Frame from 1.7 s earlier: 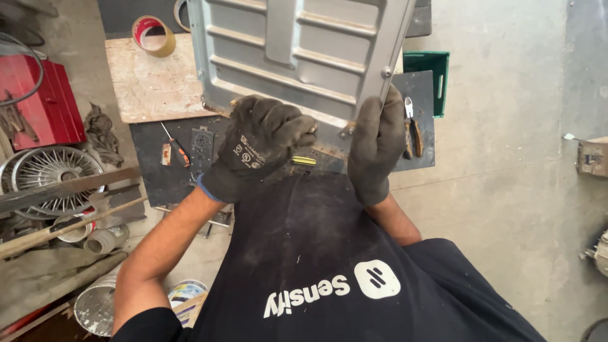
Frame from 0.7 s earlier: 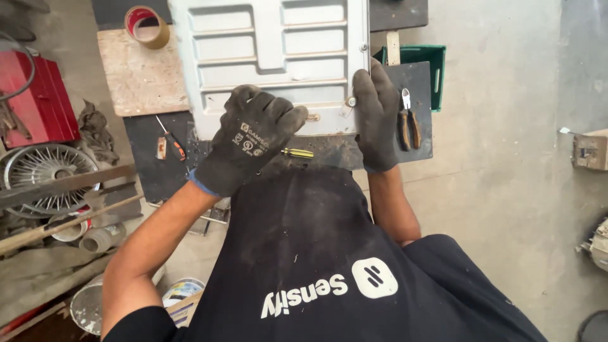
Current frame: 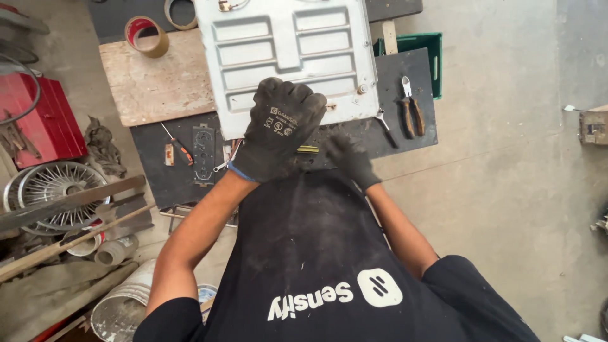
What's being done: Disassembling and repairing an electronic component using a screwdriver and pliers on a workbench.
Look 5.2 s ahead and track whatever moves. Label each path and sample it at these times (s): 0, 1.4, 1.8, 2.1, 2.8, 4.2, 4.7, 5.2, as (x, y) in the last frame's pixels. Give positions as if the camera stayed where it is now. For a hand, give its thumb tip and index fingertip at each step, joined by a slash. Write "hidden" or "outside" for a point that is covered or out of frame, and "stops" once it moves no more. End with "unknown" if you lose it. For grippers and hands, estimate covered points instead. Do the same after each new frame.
ribbed metal panel with heating rods: (285, 52) (280, 31) (278, 31) (279, 30) (277, 26) (277, 26) (286, 30) (286, 37)
long yellow-handled screwdriver: (304, 149) (364, 123) (373, 121) (375, 119) (368, 115) (355, 115) (353, 132) (353, 137)
left hand: (315, 109)/(310, 105) (315, 84)/(316, 77) (315, 84)/(318, 77) (315, 85)/(318, 76) (316, 77)/(318, 70) (319, 75)/(320, 66) (325, 81)/(328, 74) (326, 90)/(330, 84)
right hand: (320, 148)/(324, 137) (391, 149)/(374, 132) (387, 141)/(381, 120) (387, 138)/(380, 118) (379, 131)/(374, 117) (366, 139)/(369, 128) (361, 153)/(355, 140) (373, 154)/(359, 141)

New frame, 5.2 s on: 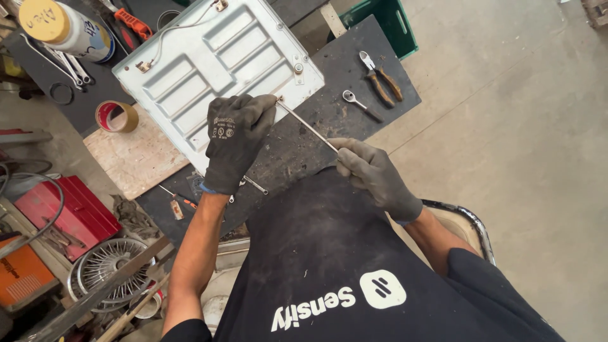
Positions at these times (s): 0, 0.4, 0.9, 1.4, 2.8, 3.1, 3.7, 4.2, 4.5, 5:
ribbed metal panel with heating rods: (219, 76) (220, 75) (220, 74) (221, 70) (219, 72) (218, 72) (218, 82) (218, 82) (223, 95) (204, 100)
long yellow-handled screwdriver: (321, 139) (324, 138) (323, 137) (323, 133) (319, 139) (316, 137) (328, 162) (293, 152) (273, 168) (273, 168)
thin blue wire: hidden hidden hidden hidden hidden hidden (259, 115) (219, 134) (254, 124) hidden
left hand: (276, 107)/(278, 100) (277, 106)/(279, 98) (276, 102)/(277, 96) (278, 100)/(278, 94) (275, 102)/(277, 96) (275, 105)/(277, 97) (270, 112)/(270, 107) (185, 107)/(193, 105) (174, 137)/(154, 116) (201, 157)/(200, 152)
right hand: (342, 150)/(327, 141) (343, 149)/(329, 138) (342, 156)/(332, 142) (339, 155)/(330, 142) (325, 158)/(326, 141) (334, 159)/(333, 151) (341, 169)/(341, 160) (309, 145)/(314, 129) (287, 125)/(283, 102) (253, 138)/(260, 132)

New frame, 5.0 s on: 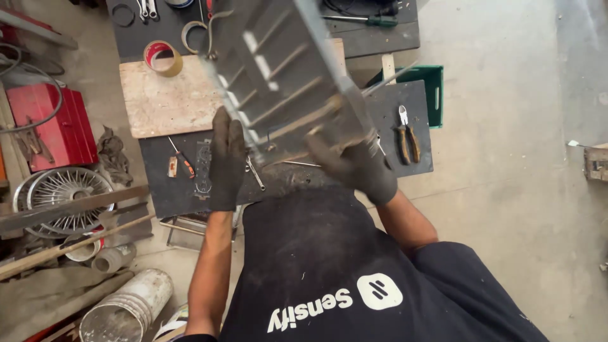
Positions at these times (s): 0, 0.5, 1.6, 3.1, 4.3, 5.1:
ribbed metal panel with heating rods: (283, 76) (255, 128) (243, 123) (239, 127) (248, 121) (259, 123)
small silver wrench: (256, 174) (256, 174) (251, 179) (259, 172) (268, 168) (278, 165)
left hand: (238, 125)/(238, 120) (225, 119)/(244, 105) (230, 159)/(238, 153) (251, 171)/(249, 172) (254, 171)/(254, 157) (267, 172)/(275, 156)
right hand: (310, 127)/(317, 125) (269, 176)/(264, 147) (262, 168)/(269, 159) (259, 170)/(270, 172) (277, 172)/(283, 176) (281, 167)/(282, 170)

